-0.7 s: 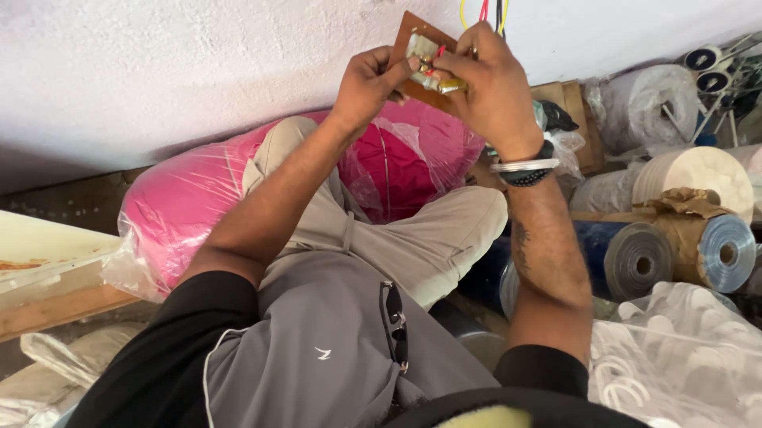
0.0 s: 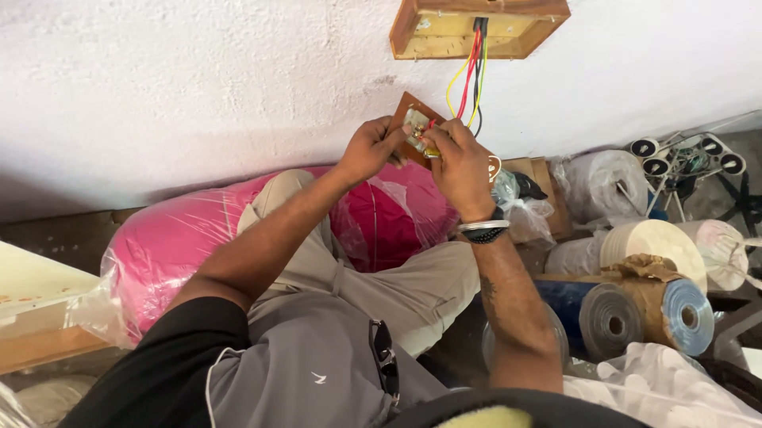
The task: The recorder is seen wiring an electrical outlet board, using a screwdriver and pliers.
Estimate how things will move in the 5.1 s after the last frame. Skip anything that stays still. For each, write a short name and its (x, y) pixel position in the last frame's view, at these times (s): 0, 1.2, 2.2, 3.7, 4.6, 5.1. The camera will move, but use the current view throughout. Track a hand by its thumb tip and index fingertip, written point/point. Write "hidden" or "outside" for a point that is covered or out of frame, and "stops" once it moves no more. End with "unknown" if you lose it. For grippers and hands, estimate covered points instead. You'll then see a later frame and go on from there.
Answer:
yellow screwdriver: (430, 151) (435, 151) (432, 147) (472, 154) (452, 152) (450, 145)
right hand: (430, 147)/(427, 135) (430, 145)/(430, 130) (436, 142)/(431, 126) (464, 156)/(495, 134) (444, 157)/(460, 135) (442, 141)/(449, 126)

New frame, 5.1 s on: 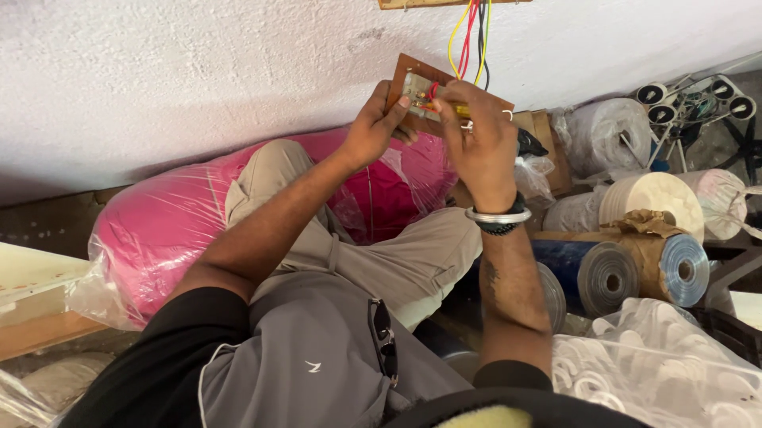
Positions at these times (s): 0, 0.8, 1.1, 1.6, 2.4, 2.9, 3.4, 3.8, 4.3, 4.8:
brown outlet board: (450, 101) (449, 101) (445, 101) (446, 102) (440, 97) (428, 91) (414, 69) stops
yellow screwdriver: (452, 108) (446, 108) (446, 112) (444, 114) (458, 121) (504, 131) (484, 153) (469, 150) (455, 151) (452, 160)
left hand: (405, 100)/(409, 96) (402, 100)/(406, 95) (401, 100)/(406, 94) (403, 101)/(407, 95) (402, 100)/(404, 91) (374, 82)/(384, 84) (350, 68)/(352, 62) (393, 30)/(395, 16) (412, 7)/(425, 1) (408, 21)/(434, 9)
right hand: (443, 104)/(451, 86) (444, 110)/(444, 89) (443, 112)/(448, 103) (447, 113)/(450, 104) (451, 115)/(466, 103) (506, 128)/(534, 119) (502, 146)/(511, 143) (490, 143)/(490, 140) (474, 139)/(473, 135) (473, 141)/(465, 137)

